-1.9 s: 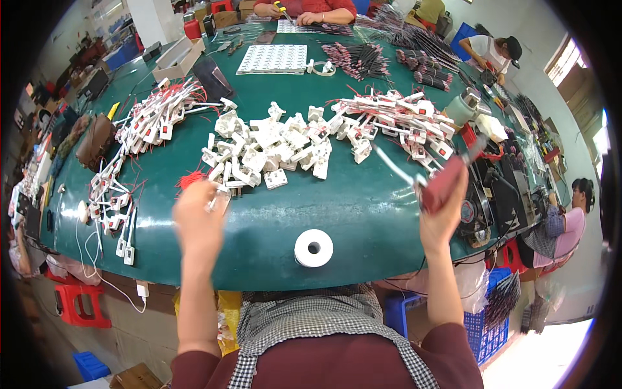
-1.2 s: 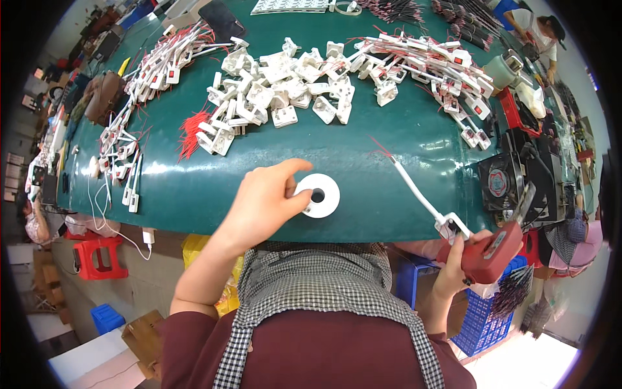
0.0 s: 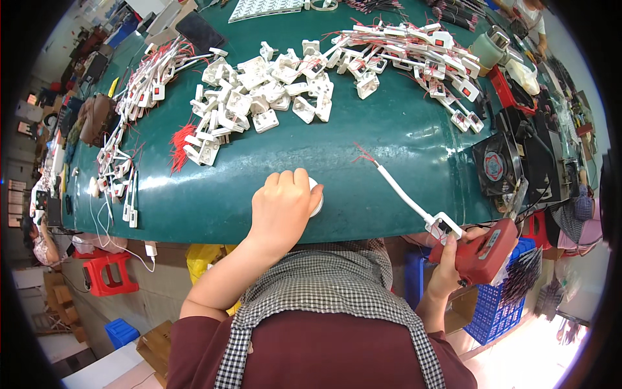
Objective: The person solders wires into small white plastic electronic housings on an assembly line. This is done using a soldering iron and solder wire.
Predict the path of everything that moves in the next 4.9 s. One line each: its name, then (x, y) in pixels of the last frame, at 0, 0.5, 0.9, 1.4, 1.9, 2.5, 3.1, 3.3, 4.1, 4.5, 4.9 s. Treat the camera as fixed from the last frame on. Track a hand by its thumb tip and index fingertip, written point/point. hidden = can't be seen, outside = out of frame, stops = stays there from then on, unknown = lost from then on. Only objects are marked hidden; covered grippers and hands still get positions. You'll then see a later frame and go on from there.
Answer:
red soldering gun: (485, 250) (487, 254) (485, 243) (370, 163) (353, 179) (361, 181) (355, 186) (350, 176) (420, 268) (415, 265) (405, 267)
white switch arm with red wires: (426, 215) (424, 218) (414, 216) (286, 218) (283, 212) (265, 219) (274, 229) (264, 210) (239, 236) stops
white plastic plug housing: hidden (314, 186) (299, 193) (299, 193) (299, 193) (299, 193) (299, 193) (300, 200) stops
left hand: (318, 188)/(299, 190) (324, 183)/(306, 188) (281, 206)/(274, 180) (310, 233)/(297, 172) (302, 223)/(294, 197) (292, 221)/(283, 217) (292, 230)/(291, 222) (284, 208)/(285, 205) (296, 206)/(290, 202) stops
right hand: (453, 233)/(476, 231) (452, 235)/(480, 231) (438, 234)/(479, 218) (326, 211)/(371, 130) (317, 215)/(368, 143) (314, 222)/(377, 148) (309, 217)/(354, 149) (316, 204)/(362, 144) (392, 297)/(403, 257) (387, 287)/(397, 250) (374, 292)/(393, 248)

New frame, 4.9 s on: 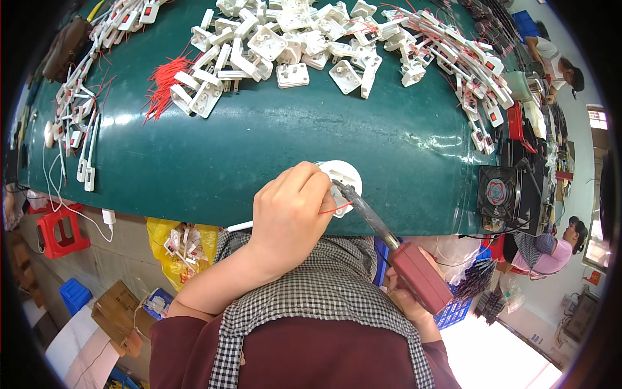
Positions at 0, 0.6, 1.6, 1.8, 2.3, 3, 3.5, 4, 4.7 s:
red soldering gun: (415, 271) (412, 272) (423, 267) (417, 267) (408, 270) (505, 305) (510, 272) (372, 166) (426, 227)
white switch arm with red wires: (243, 226) (243, 226) (242, 224) (244, 224) (240, 225) (291, 185) (304, 171) (236, 198) (313, 196)
left hand: (322, 194)/(322, 190) (321, 193)/(321, 189) (319, 192)/(323, 188) (320, 191)/(324, 188) (316, 192)/(318, 188) (302, 183)/(303, 178) (315, 172)/(318, 164) (320, 195)/(322, 186) (322, 197)/(321, 193)
right hand: (382, 292)/(405, 251) (385, 293)/(399, 251) (398, 293)/(409, 245) (387, 289)/(404, 248) (378, 290)/(397, 249) (492, 297)/(503, 285) (475, 276)/(514, 240) (334, 210)/(377, 130) (371, 244)/(419, 191)

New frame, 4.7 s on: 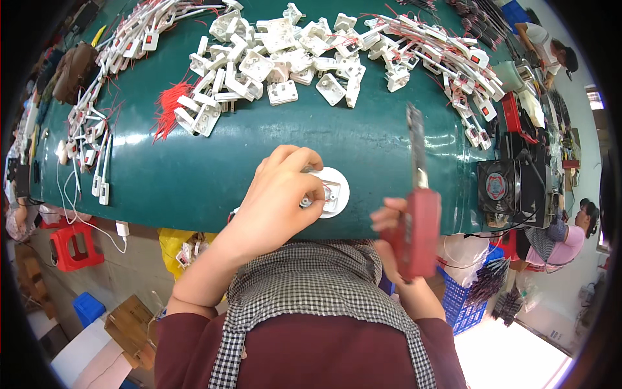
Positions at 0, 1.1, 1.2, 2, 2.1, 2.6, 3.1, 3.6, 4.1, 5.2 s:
red soldering gun: (419, 226) (431, 278) (432, 278) (439, 284) (437, 285) (426, 279) (450, 288) (442, 272) (440, 268) (495, 268)
white switch arm with red wires: (305, 201) (240, 211) (240, 211) (308, 199) (309, 199) (310, 198) (308, 199) (304, 196) (303, 198) (269, 175)
white plastic plug housing: (328, 194) (331, 191) (331, 191) (331, 192) (332, 193) (333, 193) (333, 193) (328, 192) (327, 192) (298, 164)
left hand: (314, 202)/(312, 198) (319, 203)/(316, 200) (319, 203)/(316, 200) (319, 204)/(320, 203) (319, 205)/(320, 202) (320, 205)/(320, 200) (320, 204)/(319, 201) (317, 203)/(313, 200) (314, 201)/(313, 196) (299, 185)/(298, 149)
right hand: (365, 245)/(410, 191) (401, 298)/(414, 262) (399, 298)/(414, 261) (401, 300)/(420, 259) (406, 291)/(420, 264) (402, 286)/(416, 254) (412, 301)/(428, 269) (415, 297)/(429, 248) (415, 295)/(427, 245) (490, 299)/(495, 236)

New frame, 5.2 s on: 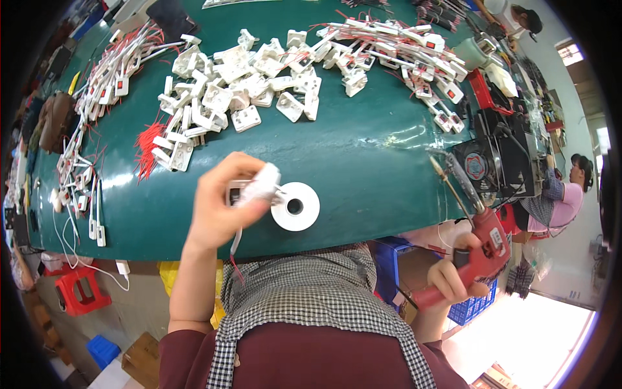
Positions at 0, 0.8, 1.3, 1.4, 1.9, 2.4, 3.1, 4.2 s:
red soldering gun: (483, 248) (357, 59) (385, 155) (358, 78) (308, 37) (461, 135) (361, 174) (355, 171)
white switch arm with red wires: (238, 199) (195, 288) hidden hidden hidden hidden hidden hidden
white plastic plug housing: hidden hidden (308, 197) (299, 195) (285, 204) (296, 205) stops
white switch arm with red wires: hidden hidden hidden hidden hidden (407, 139) (286, 217) (277, 250)
left hand: (265, 205)/(261, 171) (176, 280)/(168, 270) (314, 205)/(317, 181) (307, 209)/(305, 179) (288, 218)/(279, 184) (300, 223)/(286, 187) (295, 221)/(291, 198) (268, 193)/(310, 209)
right hand: (484, 280)/(478, 216) (353, 83)/(377, 40) (343, 181)/(396, 110) (336, 108)/(380, 46) (306, 65)/(327, 15) (404, 164)/(477, 96) (307, 232)/(376, 132) (306, 222)/(366, 131)

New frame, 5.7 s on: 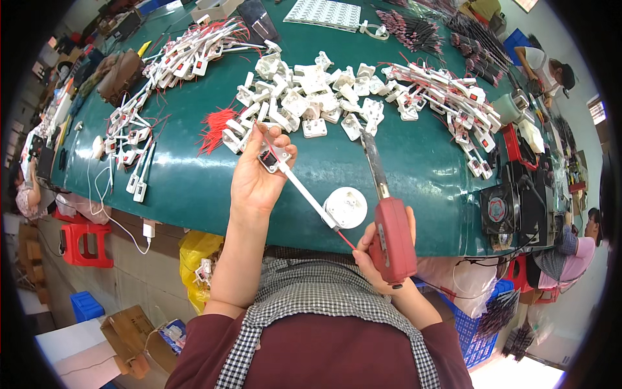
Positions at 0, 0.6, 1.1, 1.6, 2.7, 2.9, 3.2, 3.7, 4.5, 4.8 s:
red soldering gun: (393, 235) (406, 263) (433, 261) (436, 265) (427, 283) (424, 290) (424, 289) (419, 289) (417, 289) (439, 283)
white switch arm with red wires: (289, 174) (253, 171) (312, 203) (273, 230) (277, 234) (278, 234) (277, 234) (278, 234) (301, 222) (310, 217)
left hand: (249, 126)/(258, 125) (211, 120)/(223, 120) (328, 204)/(328, 203) (336, 210)/(337, 205) stops
right hand: (354, 254)/(403, 207) (376, 277)/(411, 240) (396, 288)/(421, 230) (410, 296)/(419, 242) (401, 303)/(406, 267) (393, 309)/(406, 271) (393, 307)/(406, 269) (390, 303)/(406, 267) (386, 304)/(404, 269) (408, 293)/(408, 278)

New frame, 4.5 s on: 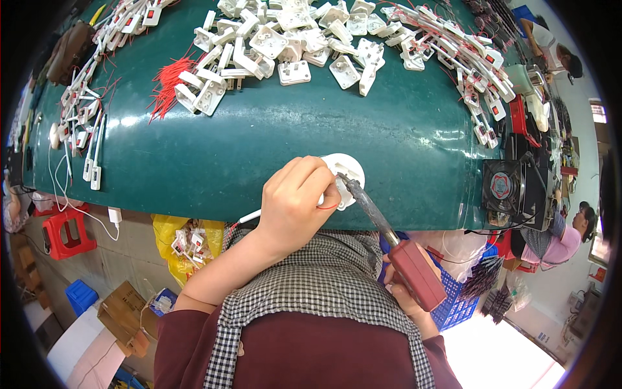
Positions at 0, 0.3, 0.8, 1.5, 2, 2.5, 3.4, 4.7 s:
red soldering gun: (414, 270) (441, 272) (377, 154) (452, 239) (421, 270) (427, 279) (435, 184) (411, 197)
white switch arm with red wires: (279, 198) (290, 191) (309, 180) (313, 189) (315, 189) (321, 189) (312, 184) (314, 189)
right hand: (380, 285)/(401, 245) (407, 282)/(406, 260) (343, 199)/(373, 120) (407, 261)/(427, 208) (383, 289)/(404, 249) (379, 297)/(404, 258) (382, 223)/(403, 172) (363, 216)/(410, 167)

